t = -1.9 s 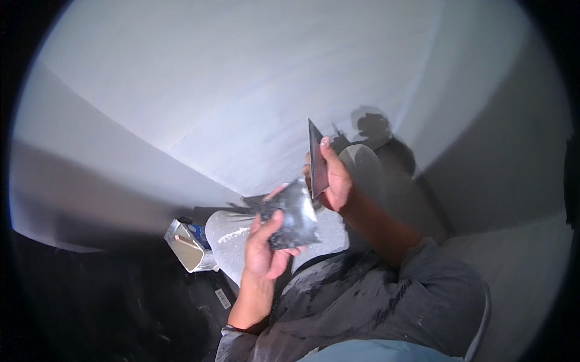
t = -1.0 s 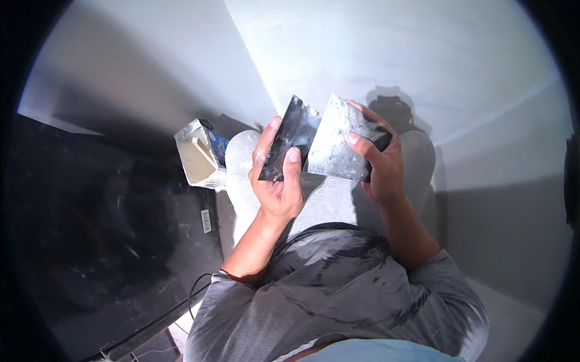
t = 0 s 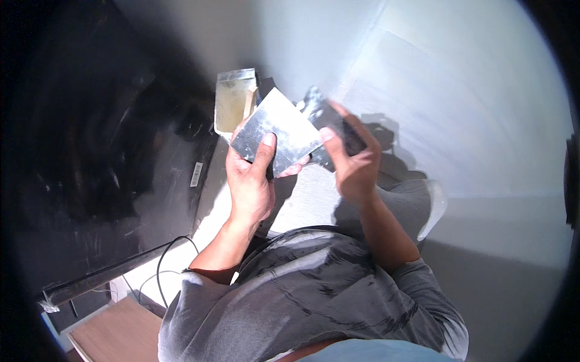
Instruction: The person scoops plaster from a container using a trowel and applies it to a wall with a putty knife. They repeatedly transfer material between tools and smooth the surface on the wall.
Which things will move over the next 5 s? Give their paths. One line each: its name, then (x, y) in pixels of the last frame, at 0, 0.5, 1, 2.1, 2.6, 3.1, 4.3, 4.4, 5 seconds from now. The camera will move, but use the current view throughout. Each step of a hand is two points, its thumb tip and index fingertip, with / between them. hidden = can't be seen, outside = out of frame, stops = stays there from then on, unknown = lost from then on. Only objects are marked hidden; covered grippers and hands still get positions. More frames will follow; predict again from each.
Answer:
small dark metal scraper: (276, 132) (212, 140) (206, 169) (369, 130) (356, 117) (308, 129) (382, 144) stops
wide metal scraper with black grip: (331, 127) (293, 134) (269, 139) (414, 155) (384, 158) (385, 144) (405, 164) (404, 163) (409, 167)
left hand: (270, 132)/(265, 115) (211, 138)/(207, 126) (204, 167)/(202, 157) (369, 130)/(362, 116) (342, 126)/(349, 126) (321, 114)/(325, 113) (387, 154)/(383, 151) (387, 154)/(383, 151) (390, 161)/(386, 147)
right hand: (324, 131)/(326, 101) (251, 159)/(245, 141) (265, 131)/(270, 132) (418, 158)/(417, 145) (386, 156)/(386, 140) (391, 146)/(387, 130) (410, 158)/(410, 143) (409, 158)/(410, 142) (414, 161)/(414, 145)

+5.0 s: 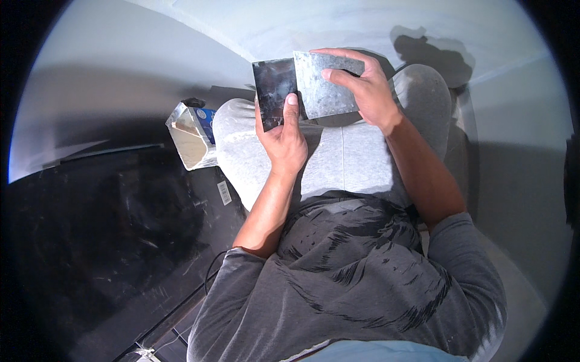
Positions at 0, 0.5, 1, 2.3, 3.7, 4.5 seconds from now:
small dark metal scraper: (275, 91) (276, 90) (283, 73) (300, 73) (308, 74) (307, 80)
wide metal scraper with black grip: (326, 84) (326, 86) (325, 98) (336, 87) (333, 97) (346, 58)
left hand: (292, 97)/(283, 85) (293, 100)/(289, 86) (293, 92)/(292, 74) (319, 96)/(305, 71) (293, 81)/(325, 88) (302, 76)/(310, 70)
right hand: (325, 74)/(313, 56) (327, 76)/(315, 60) (320, 90)/(304, 74) (330, 80)/(318, 66) (329, 92)/(315, 83) (349, 56)/(345, 36)

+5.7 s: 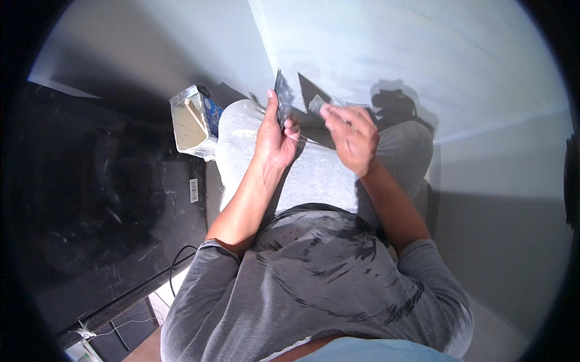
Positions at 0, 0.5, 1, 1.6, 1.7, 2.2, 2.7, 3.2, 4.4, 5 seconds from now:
small dark metal scraper: (284, 98) (294, 120) (298, 108) (287, 120) (268, 122) (220, 151) (214, 154) (167, 177) (177, 180) (183, 179)
wide metal scraper with black grip: (318, 106) (351, 93) (363, 116) (351, 113) (344, 114) (268, 186) (244, 180) (230, 137) (193, 126) (192, 134)
wooden stir stick: (196, 115) (196, 115) (196, 115) (196, 115) (196, 115) (196, 115) (196, 115) (196, 115) (176, 109) (180, 118)
left hand: (272, 94)/(288, 104) (301, 121)/(307, 132) (287, 98)/(293, 106) (289, 120)/(270, 103) (268, 122)/(244, 106) (231, 168)/(208, 171) (217, 168)/(202, 171) (166, 177)/(155, 178) (165, 182)/(169, 174) (168, 181)/(181, 167)
right hand: (328, 123)/(321, 112) (366, 84)/(360, 76) (367, 106)/(363, 101) (356, 115)/(369, 92) (349, 113)/(363, 85) (262, 162)/(252, 152) (235, 162)/(231, 155) (220, 124)/(213, 122) (161, 117)/(175, 112) (166, 125)/(174, 122)

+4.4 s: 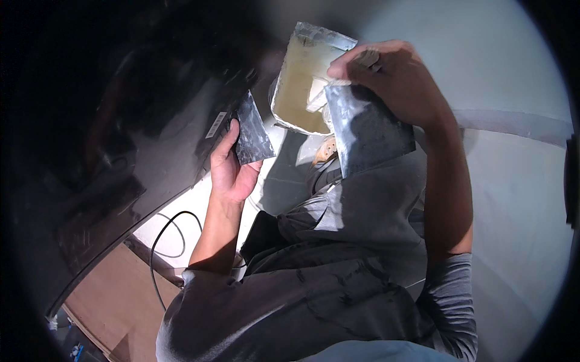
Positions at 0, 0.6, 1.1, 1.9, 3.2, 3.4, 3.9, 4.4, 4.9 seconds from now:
small dark metal scraper: (252, 132) (259, 137) (240, 119) (309, 86) (254, 75) (248, 89) (230, 90) (342, 62) (390, 73)
wide metal scraper with black grip: (368, 129) (341, 119) (396, 135) (453, 190) (406, 232) (358, 184) (365, 168) (397, 132) (404, 131)
wooden stir stick: (349, 72) (326, 72) (379, 86) (399, 103) (383, 150) (355, 113) (280, 60) stops
left hand: (230, 122)/(244, 116) (237, 125)/(260, 115) (225, 119)/(233, 112) (282, 74)/(307, 76) (236, 77)/(242, 73) (207, 95)/(218, 85) (207, 88)/(227, 85) (336, 82)/(338, 62) (382, 92)/(389, 86)
right hand: (338, 69)/(342, 71) (313, 70)/(315, 70) (424, 71)/(410, 70) (478, 163)/(462, 144) (425, 200)/(431, 195) (371, 149)/(368, 131) (370, 147)/(359, 142) (400, 138)/(400, 127) (409, 142)/(406, 128)

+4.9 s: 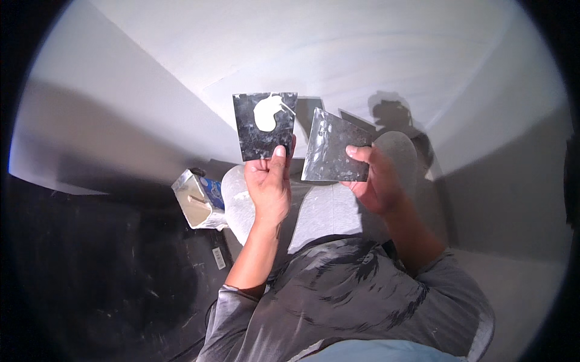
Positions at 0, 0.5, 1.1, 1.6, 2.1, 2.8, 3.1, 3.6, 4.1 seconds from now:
small dark metal scraper: (266, 125) (293, 152) (285, 159) (225, 177) (224, 182) (242, 160) (261, 136) (294, 127) (327, 140)
wide metal scraper with black grip: (338, 148) (323, 163) (331, 157) (475, 52) (479, 32) (429, 19) (350, 32) (364, 121) (344, 140)
left hand: (279, 147)/(281, 134) (292, 173)/(292, 145) (261, 181)/(289, 157) (229, 193)/(226, 199) (228, 196)/(226, 197) (235, 175)/(240, 170) (252, 142)/(259, 140) (274, 135)/(286, 122) (299, 156)/(331, 143)
right hand: (353, 151)/(339, 142) (334, 181)/(326, 159) (349, 154)/(344, 149) (472, 58)/(476, 51) (481, 41)/(488, 28) (416, 32)/(437, 15) (344, 57)/(369, 22) (352, 136)/(353, 111) (350, 148)/(355, 136)

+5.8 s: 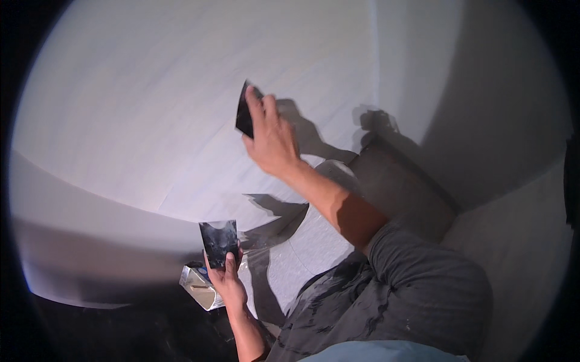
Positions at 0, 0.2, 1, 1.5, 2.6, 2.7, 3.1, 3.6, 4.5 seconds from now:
small dark metal scraper: (219, 243) (217, 221) (231, 236) (227, 250) (256, 217) (266, 220) (242, 237) (234, 253) (235, 250)
wide metal scraper with black grip: (246, 110) (229, 147) (373, 12) (339, 34) (287, 205) (293, 216) (368, 83) (377, 38) (312, 81)
left hand: (228, 254)/(214, 240) (213, 233)/(214, 220) (221, 251)/(226, 239) (220, 265)/(225, 252) (259, 240)/(246, 229) (259, 241)/(271, 228) (237, 263)/(241, 231) (232, 269)/(228, 246) (234, 265)/(228, 244)
right hand: (247, 137)/(253, 91) (241, 162)/(233, 133) (374, 18)/(380, 9) (335, 42)/(339, 25) (301, 212)/(295, 202) (301, 229)/(296, 215) (368, 88)/(367, 83) (378, 44)/(378, 34) (311, 100)/(317, 69)

